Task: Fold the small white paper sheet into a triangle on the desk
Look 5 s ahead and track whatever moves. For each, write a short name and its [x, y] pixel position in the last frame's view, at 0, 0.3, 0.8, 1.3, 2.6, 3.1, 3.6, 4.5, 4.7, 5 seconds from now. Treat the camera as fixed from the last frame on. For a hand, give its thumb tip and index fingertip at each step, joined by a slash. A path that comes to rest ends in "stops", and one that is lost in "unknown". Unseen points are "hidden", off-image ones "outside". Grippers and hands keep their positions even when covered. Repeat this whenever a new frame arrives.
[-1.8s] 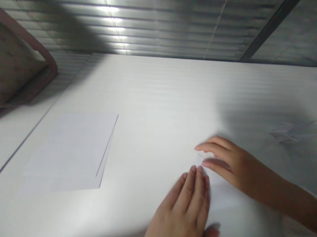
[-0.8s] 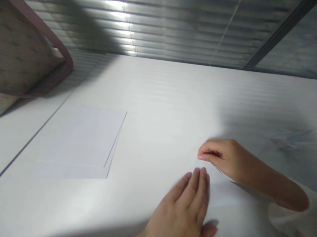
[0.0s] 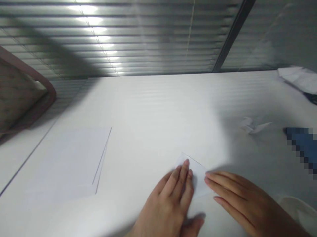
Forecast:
left hand: [202, 217]/[193, 176] [196, 213]/[196, 173] [193, 213]/[198, 172] [193, 209]/[197, 171] [197, 213]/[199, 172] [197, 212]/[199, 172] [196, 210]/[198, 172] [196, 211]/[199, 172] [200, 214]/[200, 172] [189, 213]/[195, 175]
right hand: [227, 198]/[209, 185] [223, 199]/[206, 182] [231, 194]/[224, 175] [225, 174]/[223, 173] [209, 221]/[196, 196] [220, 215]/[203, 194] [238, 203]/[222, 184] [239, 203]/[227, 181] [216, 208]/[198, 189] [215, 211]/[198, 192]

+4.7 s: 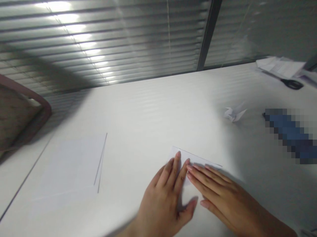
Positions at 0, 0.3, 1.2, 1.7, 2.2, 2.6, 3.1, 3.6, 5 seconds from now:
white paper folded into a triangle: [191, 166] [187, 171] [190, 175] [191, 179] [191, 180] [192, 175] [193, 173] [191, 173] [184, 190]
left hand: [193, 199]/[189, 162] [182, 198]/[185, 165] [183, 188]/[188, 165] [188, 198]/[190, 166] stops
right hand: [206, 191]/[189, 176] [207, 195]/[189, 180] [194, 177]/[196, 179] [197, 179]/[199, 177] [199, 181]/[199, 179] [203, 165]/[206, 163] [201, 173]/[202, 164] [197, 176]/[200, 167] [190, 193]/[182, 180]

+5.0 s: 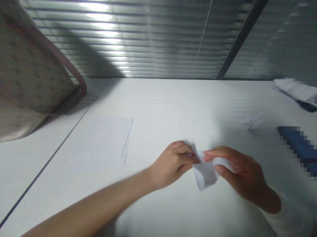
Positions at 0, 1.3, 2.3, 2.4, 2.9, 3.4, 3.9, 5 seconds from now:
white paper folded into a triangle: [205, 171] [202, 179] [196, 185] stops
left hand: [197, 164]/[203, 165] [202, 164]/[197, 181] [210, 164]/[191, 176] [209, 164]/[193, 177] [208, 164]/[190, 174] [207, 164]/[191, 174] [206, 162]/[188, 171] [205, 159]/[185, 168]
right hand: [216, 169]/[208, 159] [207, 148]/[209, 155] [210, 145]/[209, 153] [214, 138]/[206, 149] [209, 146]/[207, 151] [211, 145]/[206, 149] [208, 149]/[208, 153] [202, 160]/[203, 163]

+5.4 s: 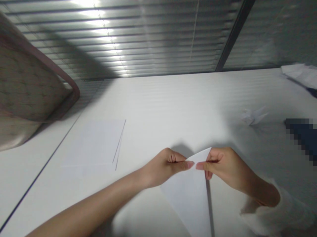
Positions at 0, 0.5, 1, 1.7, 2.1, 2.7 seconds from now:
white paper folded into a triangle: [191, 190] [198, 174] [198, 163] [180, 157] [175, 160] [178, 162]
left hand: [196, 164]/[181, 179] [192, 162]/[189, 170] [185, 152]/[183, 157] [175, 138]/[177, 141] [185, 204]/[187, 168] [165, 203]/[163, 171]
right hand: [195, 165]/[199, 169] [202, 153]/[206, 157] [206, 149]/[210, 155] [222, 144]/[225, 124] [198, 195]/[182, 179] [221, 198]/[205, 179]

